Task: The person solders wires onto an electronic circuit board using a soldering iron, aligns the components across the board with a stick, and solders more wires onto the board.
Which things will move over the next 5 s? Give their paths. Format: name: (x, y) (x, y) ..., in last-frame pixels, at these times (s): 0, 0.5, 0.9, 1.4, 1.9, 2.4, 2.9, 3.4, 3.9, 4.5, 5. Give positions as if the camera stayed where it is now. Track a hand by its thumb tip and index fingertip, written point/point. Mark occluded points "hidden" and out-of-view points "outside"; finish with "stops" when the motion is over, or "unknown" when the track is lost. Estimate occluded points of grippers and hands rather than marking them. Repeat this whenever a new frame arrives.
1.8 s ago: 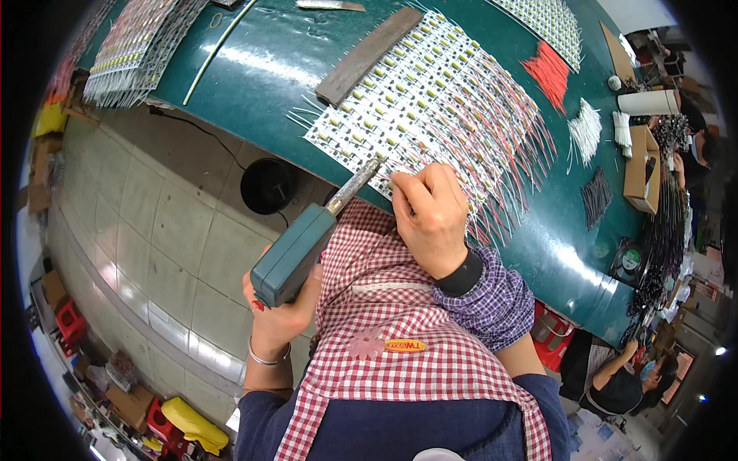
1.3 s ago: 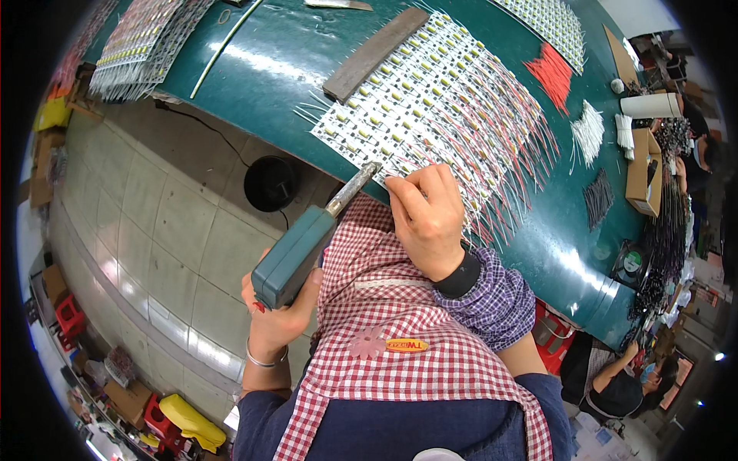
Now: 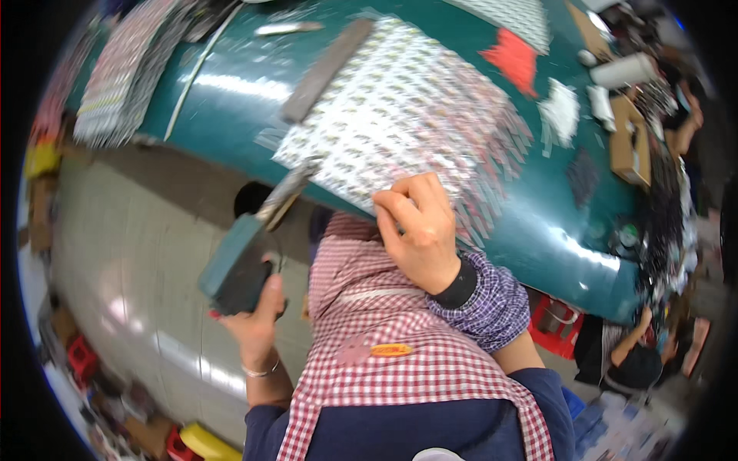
teal soldering gun: (242, 254) (212, 226) (165, 149) (208, 66) (199, 66) stops
long thin pale stick: (195, 69) (195, 69) (195, 69) (195, 69) (179, 52) (160, 70) (176, 108) (223, 77) (173, 97) (206, 67) (205, 174)
left hand: (283, 279)/(265, 257) (238, 249)/(228, 229) (176, 179)/(189, 168) (211, 84)/(206, 112) (158, 98)/(149, 93) (134, 140)/(133, 145) (169, 182)/(166, 175) (197, 132)/(181, 137) (174, 159)/(168, 165) (192, 130)/(179, 135) (192, 264)/(192, 254)
right hand: (385, 205)/(383, 200) (575, 173)/(576, 171) (556, 172)/(584, 154) (506, 182)/(516, 152) (428, 224)/(424, 167) (432, 230)/(429, 174) (477, 181)/(477, 149) (336, 190)/(323, 126) (282, 168)/(271, 105) (319, 215)/(299, 150) (365, 234)/(339, 179)

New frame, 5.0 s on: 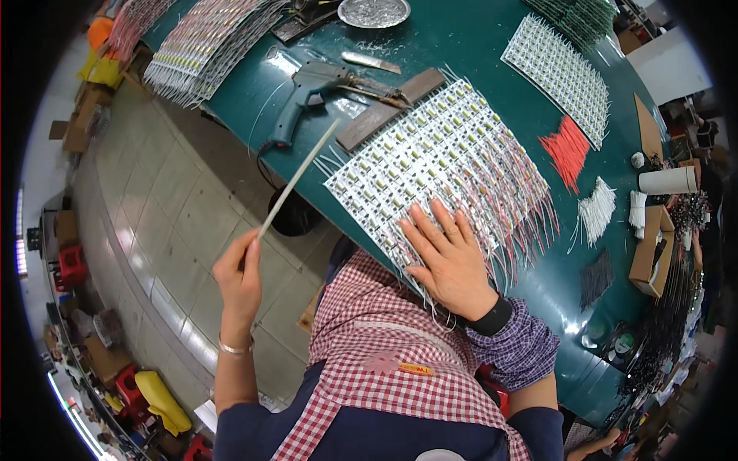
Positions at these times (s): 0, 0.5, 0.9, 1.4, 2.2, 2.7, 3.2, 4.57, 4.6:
long thin pale stick: (296, 177) (295, 247) (293, 239) (297, 244) (339, 215) (379, 175) (403, 150) (414, 139) (415, 140)
left hand: (255, 242)/(257, 234) (257, 290)/(259, 287) (256, 284)/(258, 280) (263, 287)/(265, 286) (284, 269)/(282, 266) (316, 230)/(315, 228) (341, 208)/(338, 206) (339, 203)/(343, 204) (341, 202)/(345, 203)
right hand: (408, 272)/(404, 222) (442, 268)/(441, 228) (381, 193)/(376, 168) (356, 193)/(362, 185) (405, 181)/(412, 169) (436, 182)/(439, 175) (433, 197)/(433, 187) (501, 137)/(496, 129) (498, 132)/(493, 124)

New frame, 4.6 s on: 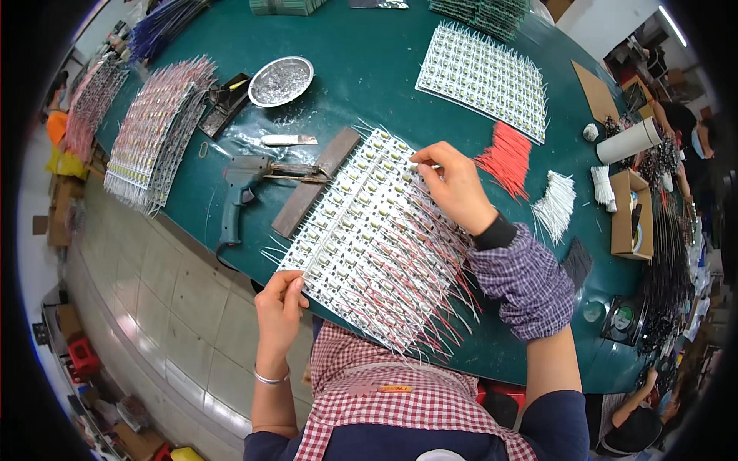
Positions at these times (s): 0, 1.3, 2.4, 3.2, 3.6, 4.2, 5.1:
long thin pale stick: (344, 205) (370, 230) (357, 232) (324, 203) (331, 204) (333, 206) (353, 242)
left hand: (297, 278)/(301, 276) (332, 307)/(338, 288) (312, 306)/(327, 279) (300, 295)/(301, 268) (302, 296)/(306, 269) (304, 293)/(307, 268) (309, 308)/(321, 280)
right hand: (423, 169)/(416, 163) (410, 167)/(405, 164) (393, 185)/(390, 184) (365, 236)/(359, 226) (363, 232)/(363, 225) (370, 230)/(364, 225) (388, 241)/(377, 210)

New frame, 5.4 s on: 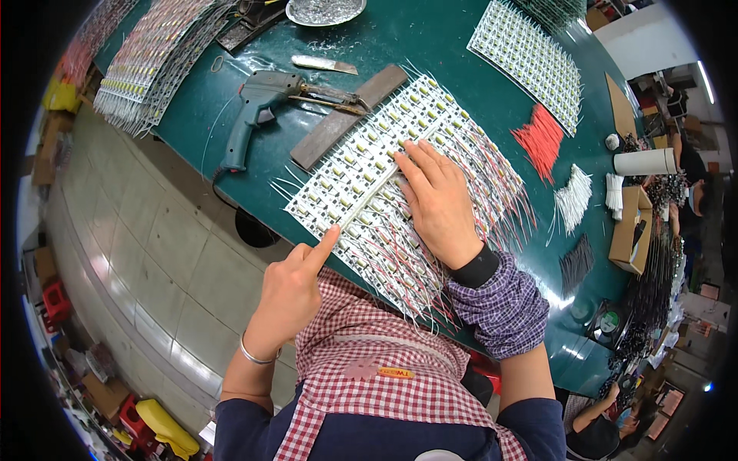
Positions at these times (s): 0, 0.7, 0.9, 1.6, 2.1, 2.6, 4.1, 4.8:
long thin pale stick: (386, 176) (378, 174) (379, 149) (373, 149) (416, 141) (418, 141) (203, 113) (232, 73)
left hand: (312, 265)/(335, 227) (300, 264)/(317, 230) (307, 245)/(323, 209) (308, 236)/(320, 205) (338, 205)/(369, 172) (338, 215)/(375, 177) (175, 199)/(174, 168) (252, 141)/(240, 102)
right hand: (408, 185)/(400, 154) (445, 175)/(448, 134) (469, 118)/(475, 92) (454, 111)/(458, 110) (480, 122)/(473, 107) (463, 131)/(450, 109) (495, 267)/(503, 241) (357, 301)/(357, 237)

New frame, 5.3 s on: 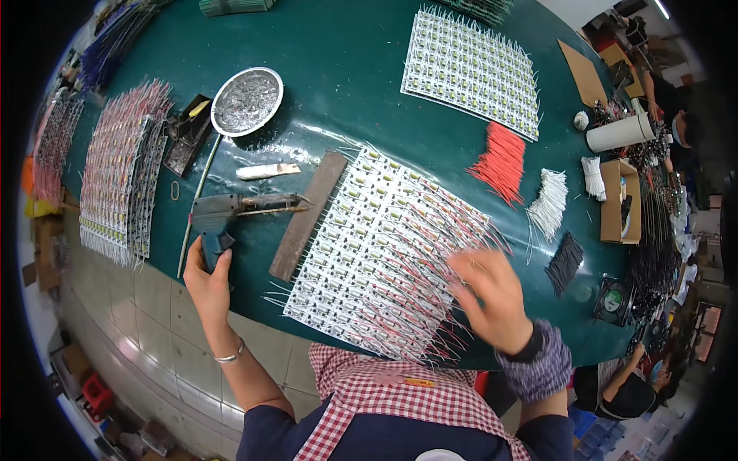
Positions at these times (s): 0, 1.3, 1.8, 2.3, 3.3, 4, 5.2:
teal soldering gun: (217, 212) (253, 198) (239, 203) (241, 200) (248, 204) (238, 207) (227, 207)
left hand: (223, 251)/(209, 235) (279, 226)/(272, 210) (260, 227)/(260, 212) (267, 226)/(264, 212) (280, 228)/(278, 218) (261, 232)/(260, 219) (244, 230)/(250, 207)
right hand: (457, 289)/(452, 262) (384, 211)/(401, 174) (412, 251)/(433, 211) (443, 279)/(462, 246) (485, 330)/(500, 319) (478, 344)/(479, 335) (517, 334)/(507, 328)

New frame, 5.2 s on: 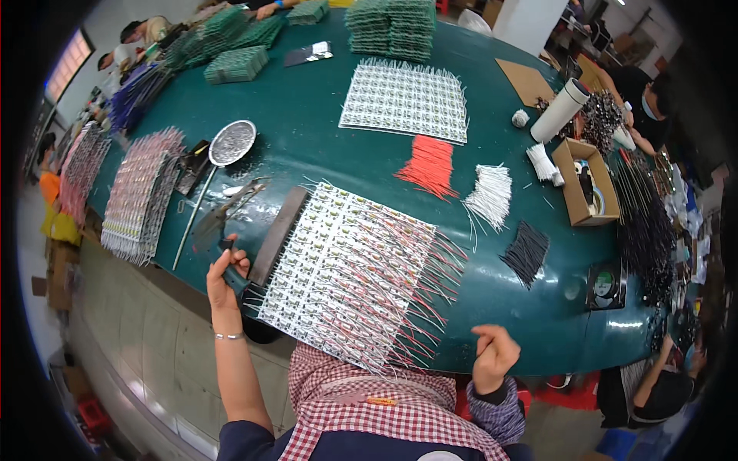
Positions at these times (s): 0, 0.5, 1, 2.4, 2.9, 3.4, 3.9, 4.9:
teal soldering gun: (212, 226) (99, 276) hidden (229, 245) (287, 250) (307, 244) (310, 245) (293, 256)
small bunch of red wires: hidden hidden (426, 147) (369, 184) (355, 206) (355, 206) (355, 206) (351, 212)
left hand: (226, 250)/(233, 235) (124, 288)/(119, 255) unknown
right hand: (490, 336)/(475, 330) (440, 157)/(440, 155) (431, 151)/(433, 149) (383, 190)/(375, 186) (371, 211)/(360, 202) (372, 214)/(361, 204) (370, 214)/(361, 204) (371, 221)/(357, 208)

